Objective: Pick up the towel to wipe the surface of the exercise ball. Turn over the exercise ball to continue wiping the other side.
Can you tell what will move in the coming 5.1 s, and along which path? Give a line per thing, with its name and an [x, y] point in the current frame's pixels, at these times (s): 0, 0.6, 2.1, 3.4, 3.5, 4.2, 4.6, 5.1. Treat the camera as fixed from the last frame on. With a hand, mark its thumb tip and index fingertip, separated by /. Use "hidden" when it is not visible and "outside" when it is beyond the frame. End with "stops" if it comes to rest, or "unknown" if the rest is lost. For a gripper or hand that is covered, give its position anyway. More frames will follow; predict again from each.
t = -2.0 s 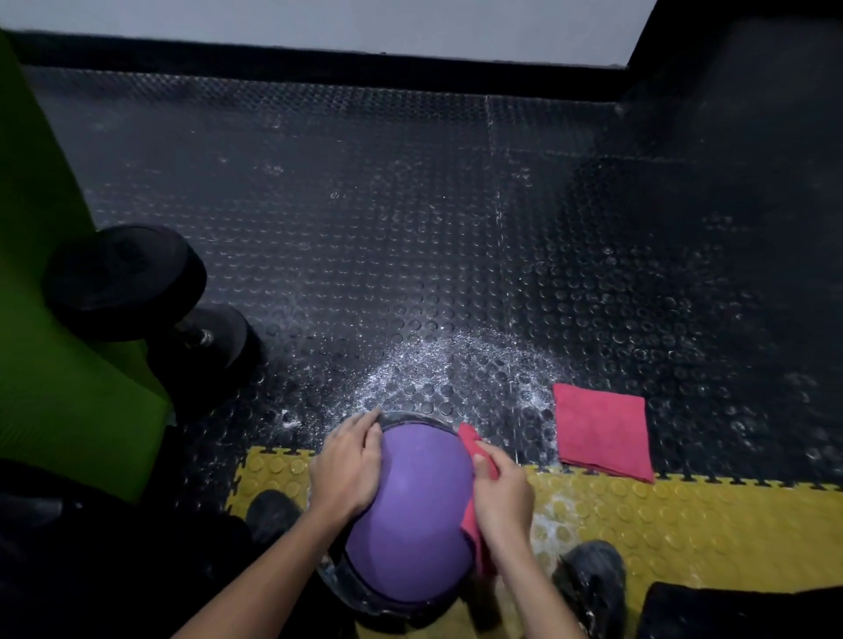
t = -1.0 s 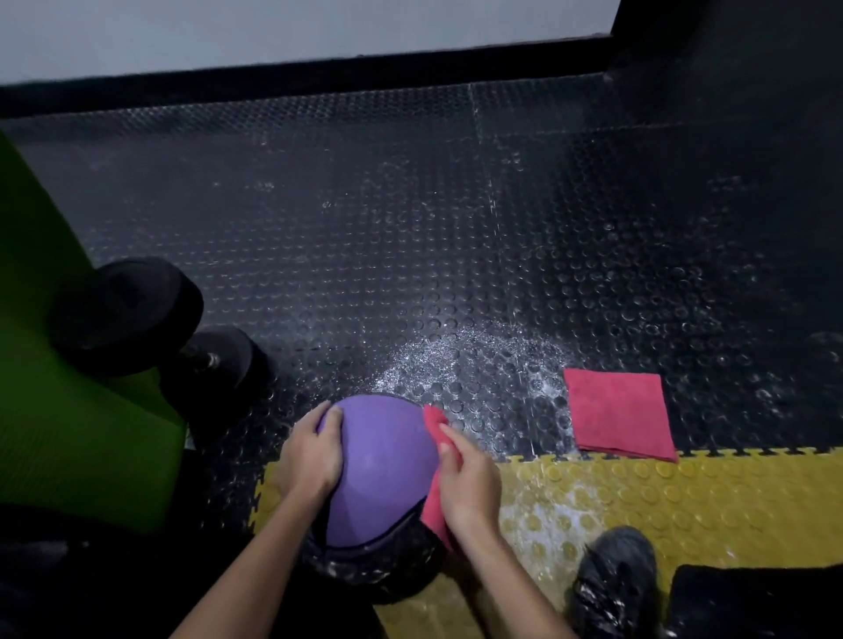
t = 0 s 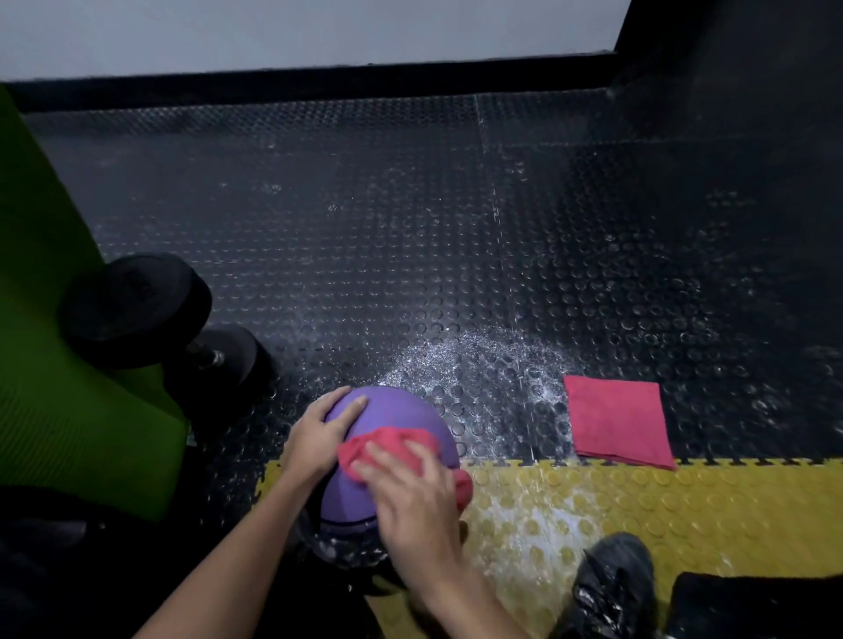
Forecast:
purple and black exercise ball: [378, 481] [408, 453] [416, 519] [392, 447] [392, 447] [395, 437] [410, 430] [411, 428]
crumpled pink towel: [395, 451] [446, 441] [539, 481] [453, 469] [451, 444] [441, 397] [454, 405] [476, 434]
left hand: [368, 400]/[352, 387] [407, 358]/[382, 360] [421, 464]/[435, 421] [368, 397]/[342, 371] [372, 395]/[345, 372] [393, 379]/[355, 359] [416, 366]/[379, 346] [411, 370]/[377, 349]
right hand: [372, 484]/[354, 458] [456, 433]/[444, 405] [551, 433]/[538, 421] [452, 437]/[459, 405] [448, 433]/[461, 401] [442, 406]/[442, 382] [456, 406]/[454, 379] [488, 414]/[483, 388]

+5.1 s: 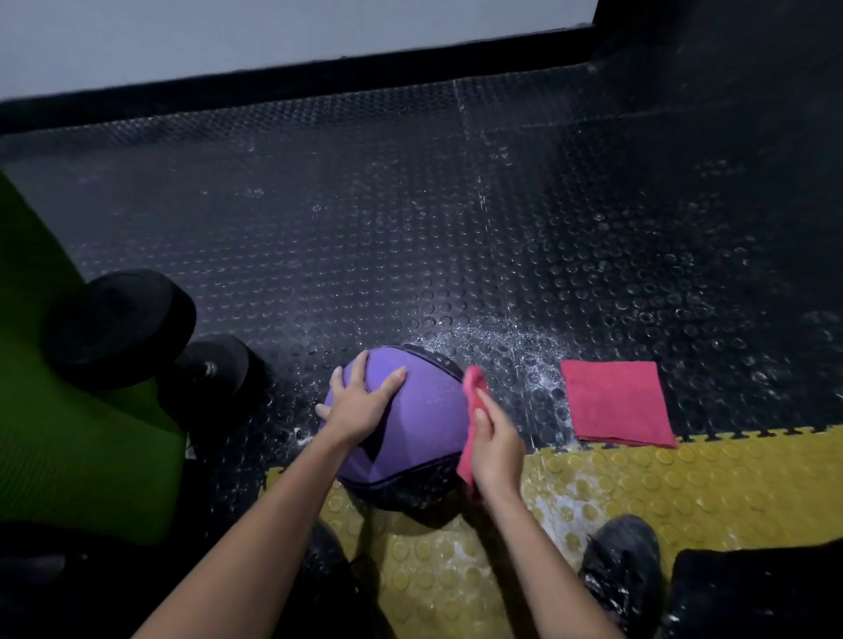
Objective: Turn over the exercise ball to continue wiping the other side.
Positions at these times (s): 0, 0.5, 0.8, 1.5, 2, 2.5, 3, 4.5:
purple and black exercise ball: [406, 427] [404, 428] [401, 428] [400, 424] [400, 431] [395, 456] [388, 456] [408, 461]
crumpled pink towel: [472, 428] [475, 428] [433, 408] [453, 419] [460, 424] [447, 425] [435, 411] [483, 456]
left hand: [401, 368]/[367, 349] [396, 371]/[361, 352] [397, 371]/[360, 353] [396, 360]/[358, 349] [390, 376]/[352, 363] [334, 401]/[327, 419] [334, 413]/[315, 416] [357, 424]/[335, 410]
right hand: [482, 408]/[476, 381] [485, 406]/[480, 381] [432, 412]/[421, 388] [454, 427]/[443, 410] [466, 423]/[457, 409] [403, 433]/[387, 408] [403, 419]/[390, 397] [484, 426]/[475, 410]

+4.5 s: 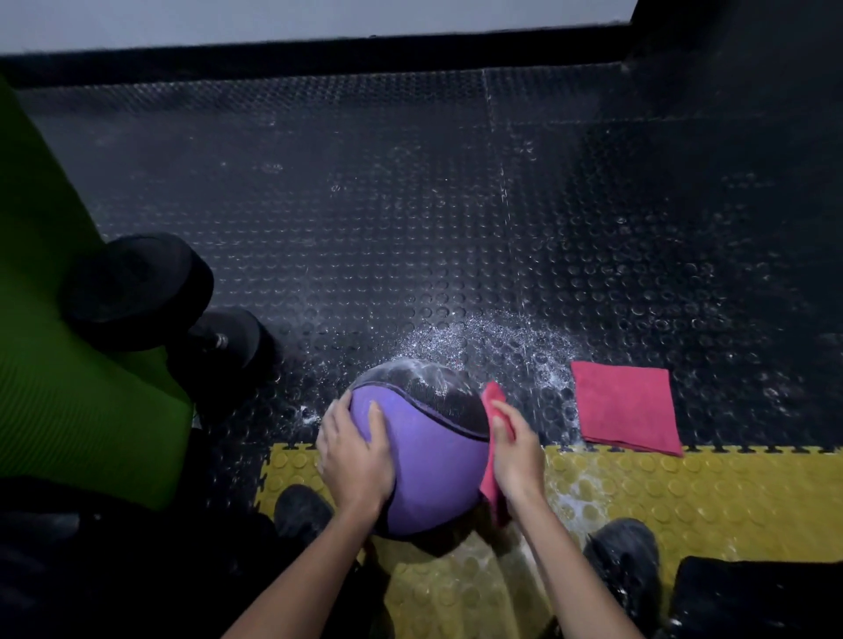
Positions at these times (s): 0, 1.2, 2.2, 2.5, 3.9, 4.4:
purple and black exercise ball: [418, 447] [411, 435] stops
crumpled pink towel: [493, 448] [487, 409] [462, 396] [464, 424] [432, 376] [447, 392]
left hand: [372, 405]/[348, 390] [385, 382]/[368, 360] [376, 384]/[357, 366] [371, 377]/[358, 361] [380, 383]/[366, 363] [378, 374]/[366, 358]
right hand: [496, 418]/[487, 402] [489, 394]/[498, 367] [414, 368]/[413, 342] [463, 416]/[452, 388] [432, 364]/[417, 347] [440, 366]/[428, 350]

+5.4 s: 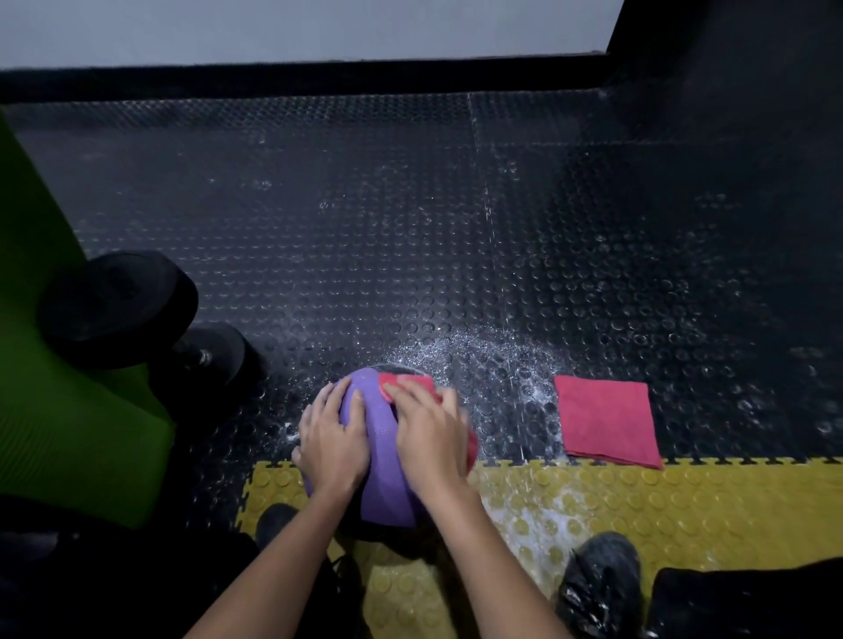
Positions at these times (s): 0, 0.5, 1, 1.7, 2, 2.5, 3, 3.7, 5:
purple and black exercise ball: [386, 451] [373, 461] [354, 464] [369, 466] [367, 474] [351, 483] [360, 481] [359, 481] [375, 482]
crumpled pink towel: [424, 399] [427, 448] [392, 442] [424, 464] [433, 492] [418, 495] [422, 492] [396, 485] [423, 482]
left hand: [353, 391]/[343, 376] [336, 393]/[306, 399] [296, 409]/[283, 398] [329, 407]/[310, 391] [318, 425]/[302, 403] [286, 445]/[280, 420] [304, 441]/[294, 415] [305, 439]/[295, 412] [332, 439]/[321, 406]
right hand: [401, 399]/[385, 380] [426, 440]/[420, 414] [393, 425]/[383, 395] [431, 423]/[424, 405] [447, 445]/[440, 426] [432, 447]/[424, 427] [435, 445]/[424, 427] [412, 446]/[399, 424] [433, 433]/[424, 420]

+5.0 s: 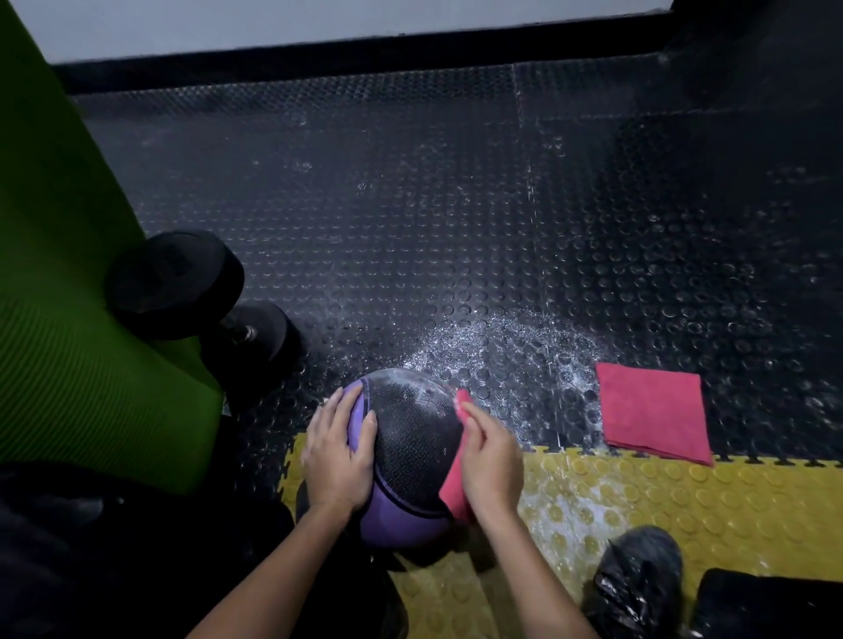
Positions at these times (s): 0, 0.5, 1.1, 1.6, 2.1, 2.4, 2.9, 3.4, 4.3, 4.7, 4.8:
crumpled pink towel: [457, 461] [467, 475] [460, 476] [427, 430] [421, 441] [467, 465] [450, 448] [420, 431] [422, 444] [427, 418] [429, 463]
left hand: [369, 414]/[358, 383] [372, 414]/[362, 381] [369, 414]/[358, 381] [381, 421]/[367, 390] [378, 420]/[365, 389] [395, 423]/[386, 393] [400, 426]/[393, 394] [384, 420]/[391, 391] [386, 401]/[373, 372] [387, 410]/[374, 375] [382, 407]/[372, 374]
right hand: [468, 414]/[459, 401] [483, 424]/[474, 409] [472, 421]/[465, 407] [427, 417]/[413, 403] [421, 417]/[407, 406] [473, 408]/[463, 397] [450, 413]/[438, 401] [419, 425]/[404, 415] [412, 431]/[401, 429] [411, 420]/[401, 417] [420, 436]/[408, 428]

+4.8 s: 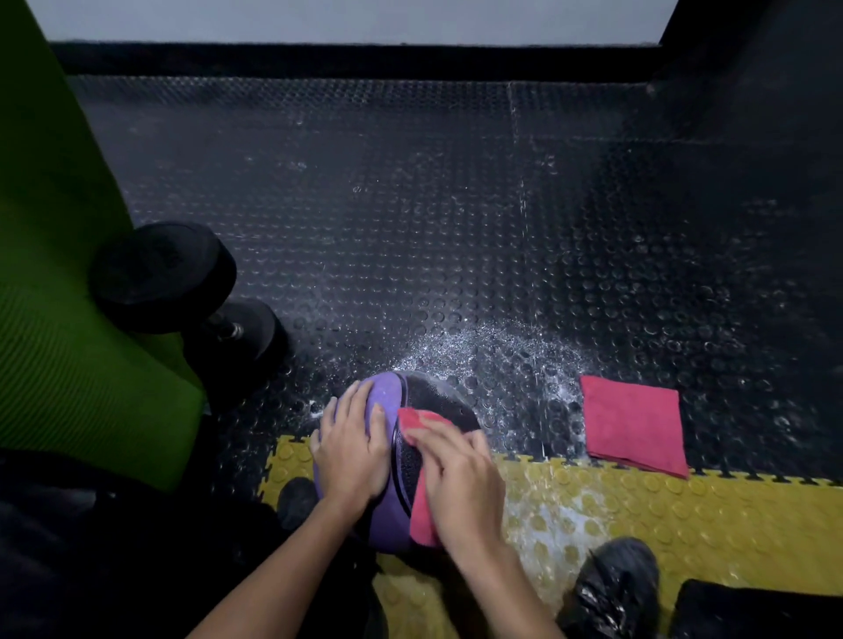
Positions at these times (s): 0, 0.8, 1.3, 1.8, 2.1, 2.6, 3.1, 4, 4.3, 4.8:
crumpled pink towel: [421, 468] [441, 472] [421, 473] [434, 480] [441, 477] [423, 464] [436, 468] [436, 467] [432, 467] [437, 449]
left hand: [376, 411]/[365, 377] [356, 425]/[350, 398] [346, 423]/[342, 398] [327, 420]/[329, 394] [335, 425]/[330, 396] [364, 431]/[356, 401] [366, 428]/[357, 399] [378, 431]/[371, 401] [391, 424]/[382, 392] [402, 376]/[396, 359]
right hand: [413, 441]/[401, 433] [449, 422]/[436, 413] [431, 431]/[417, 419] [451, 439]/[437, 425] [450, 434]/[438, 422] [422, 415]/[409, 408] [446, 418]/[432, 413] [443, 417]/[431, 410] [437, 418]/[425, 410] [428, 471]/[414, 455]

